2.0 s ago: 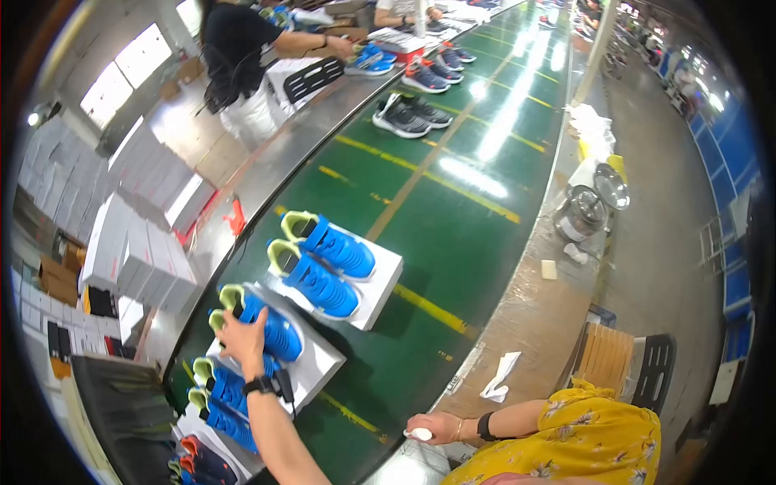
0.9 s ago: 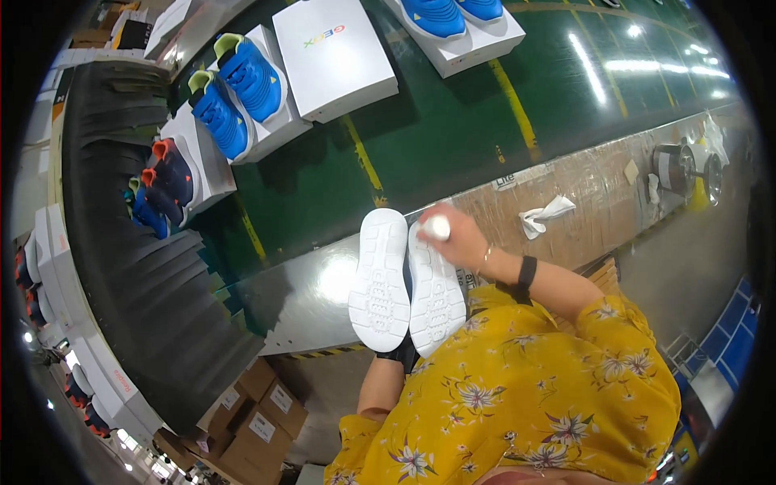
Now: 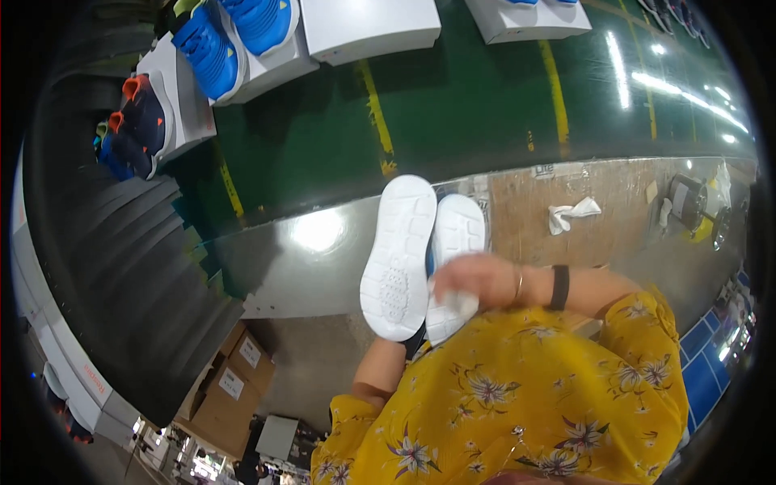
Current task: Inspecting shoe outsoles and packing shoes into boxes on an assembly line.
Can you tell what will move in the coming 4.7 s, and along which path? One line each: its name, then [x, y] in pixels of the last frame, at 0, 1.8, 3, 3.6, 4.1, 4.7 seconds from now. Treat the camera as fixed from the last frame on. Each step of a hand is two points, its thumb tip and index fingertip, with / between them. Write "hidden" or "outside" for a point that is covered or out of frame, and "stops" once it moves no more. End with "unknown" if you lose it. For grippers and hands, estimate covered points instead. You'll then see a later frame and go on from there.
pair of blue sneakers with white soles: [422, 259] [443, 242] [435, 247] [437, 247] [439, 243] [403, 166]
white rolled cleaning swab: [457, 302] [445, 153] [484, 184] [489, 158] [481, 159] [516, 151]
left hand: [423, 256]/[411, 231] [426, 248]/[429, 221] [456, 232]/[452, 202] [451, 241]/[445, 212] [444, 232]/[439, 204] [389, 158]/[375, 126]
right hand: [451, 289]/[441, 279] [435, 167]/[431, 151] [469, 197]/[473, 184] [471, 169]/[477, 158] [467, 174]/[473, 163] [499, 148]/[506, 142]

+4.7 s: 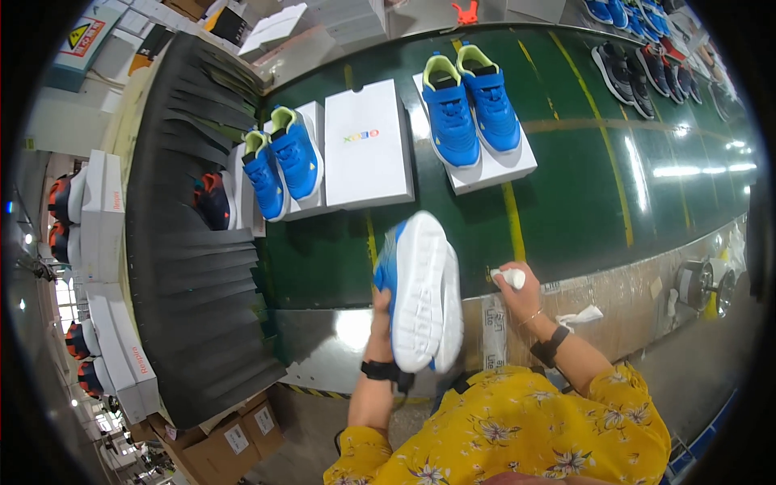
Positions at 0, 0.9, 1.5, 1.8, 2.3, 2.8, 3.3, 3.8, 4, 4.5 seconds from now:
pair of blue sneakers with white soles: [420, 291] [343, 158] stops
pair of blue sneakers with white soles: [470, 107] [475, 105] [435, 230] [429, 313] [460, 357] [464, 355] [467, 350] [476, 347] stops
white rolled cleaning swab: [513, 279] [501, 297] [505, 295] [510, 288] [516, 278] [480, 342] [495, 314] [481, 297] [455, 351] [452, 342]
left hand: [396, 289]/[394, 262] [502, 99]/[459, 69] [387, 210]/[403, 198] [403, 301]/[412, 278] [454, 322]/[458, 303] [457, 346]/[461, 326] [471, 340]/[476, 317] [473, 342]/[477, 319] [463, 350]/[464, 331] [476, 349]/[472, 331]
right hand: [498, 277]/[505, 271] [490, 293]/[498, 285] [496, 293]/[502, 284] [499, 284]/[505, 278] [501, 280]/[507, 272] [470, 343]/[467, 333] [484, 324]/[480, 315] [476, 306]/[471, 293] [458, 340]/[446, 333] [456, 338]/[446, 330]

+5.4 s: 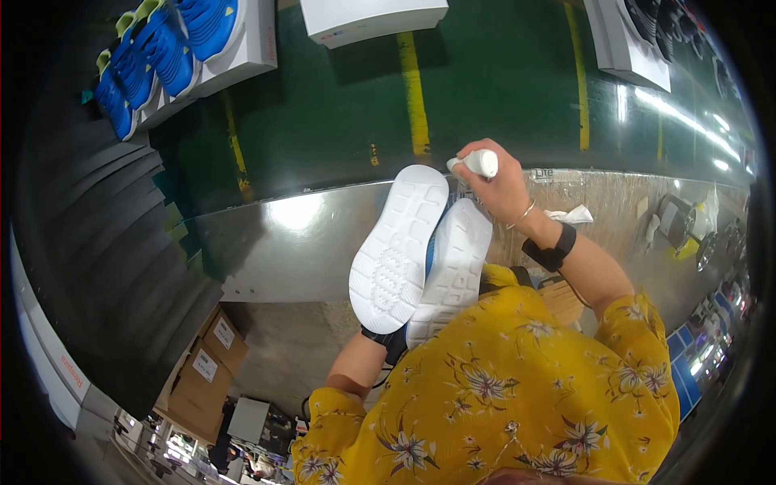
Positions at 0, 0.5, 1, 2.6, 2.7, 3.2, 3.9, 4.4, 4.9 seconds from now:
white rolled cleaning swab: [480, 162] [440, 319] [440, 271] [518, 193] [520, 198] [534, 309] [525, 264] [494, 224] [471, 159]
left hand: [416, 256]/[415, 231] [493, 243]/[488, 220] [428, 247]/[424, 222] unknown
right hand: [455, 169]/[464, 158] [434, 306]/[420, 305] [439, 269]/[427, 266] [500, 199]/[506, 188] [502, 205]/[509, 193] [518, 310]/[521, 303] [507, 260]/[513, 247] [483, 220]/[486, 208] [462, 170]/[465, 155]

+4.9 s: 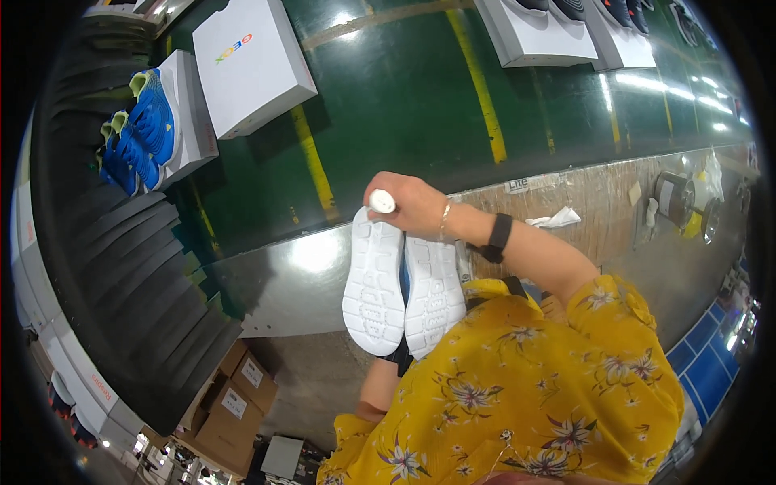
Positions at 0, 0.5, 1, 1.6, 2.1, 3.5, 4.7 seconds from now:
pair of blue sneakers with white soles: hidden hidden [226, 54] [217, 81] stops
black sneaker with white sole: [567, 7] [567, 7] [567, 7] [567, 7] [567, 7] outside [466, 114]
black sneaker with white sole: [531, 5] [531, 5] [531, 5] [531, 5] [531, 5] outside [520, 139]
white rolled cleaning swab: [382, 201] [474, 178] [462, 204] [487, 201] [509, 199] [709, 222] [710, 216]
right hand: [375, 214]/[376, 199] [454, 182]/[461, 175] [447, 200]/[454, 191] [453, 195]/[459, 186] [496, 198]/[501, 189] [707, 216]/[711, 219] [707, 203]/[712, 204]

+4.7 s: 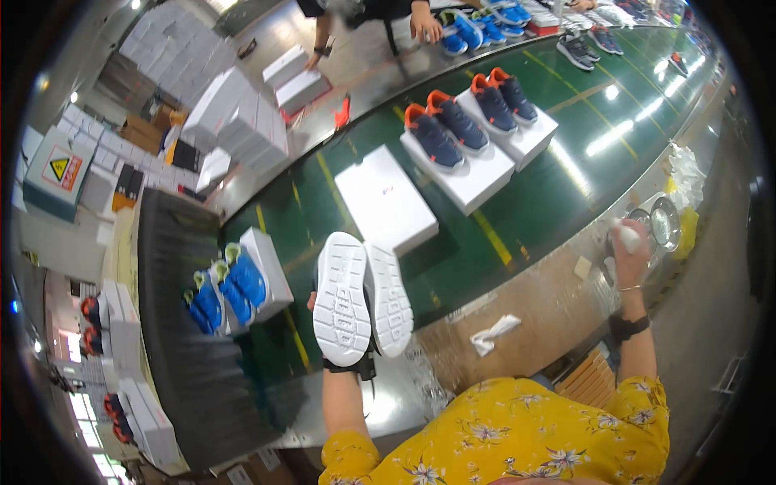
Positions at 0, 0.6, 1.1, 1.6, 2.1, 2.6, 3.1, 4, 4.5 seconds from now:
black sneaker with white sole: [341, 298] [373, 391] [377, 390] [384, 390] [393, 392] [398, 387] [399, 383] [360, 369] [392, 349]
black sneaker with white sole: [388, 299] [409, 401] [405, 399] [410, 395] [422, 398] [424, 376] [430, 393] [400, 365] [390, 384]
white rolled cleaning swab: [627, 238] [407, 370] [409, 393] [391, 376] [365, 379] [383, 401] [400, 358] [420, 340] [454, 342]
left hand: [316, 291]/[343, 268] [376, 382]/[384, 360] [390, 387]/[391, 367] [401, 383]/[400, 363] [390, 389]/[394, 374] [408, 388]/[408, 375] [398, 381]/[406, 367] [359, 367]/[366, 353] [392, 369]/[368, 353]
right hand: [615, 230]/[622, 224] [411, 373]/[410, 363] [414, 391]/[411, 383] [402, 389]/[391, 383] [376, 381]/[370, 374] [395, 405]/[384, 403] [415, 367]/[404, 361] [424, 348]/[425, 339] [460, 352]/[463, 339]

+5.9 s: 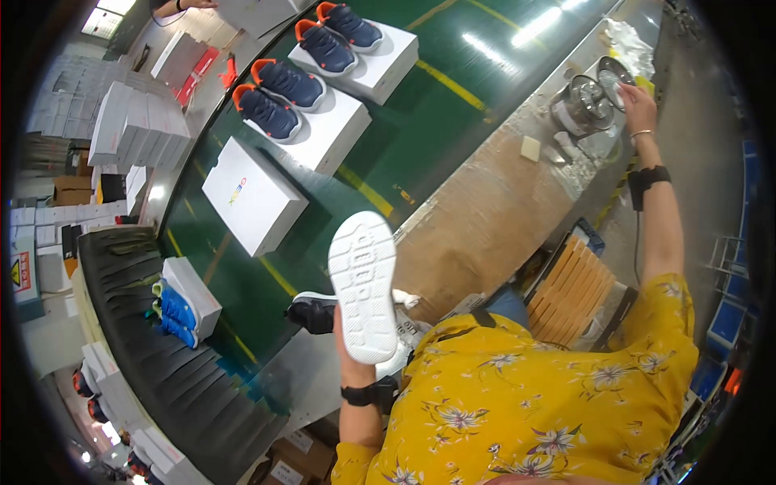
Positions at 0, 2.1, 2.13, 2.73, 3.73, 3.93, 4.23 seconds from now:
black sneaker with white sole: [363, 286] [418, 266] [420, 266] [448, 275] [456, 275] stops
left hand: [341, 301]/[358, 280] [384, 272]/[407, 259] [387, 272]/[410, 260] [426, 282]/[411, 267] [455, 294]/[437, 261] stops
right hand: [619, 88]/[621, 85] [616, 84]/[618, 78] [615, 85]/[616, 78] [457, 245]/[452, 237] [447, 243]/[446, 238] [462, 242]/[460, 237] [457, 242]/[455, 237]

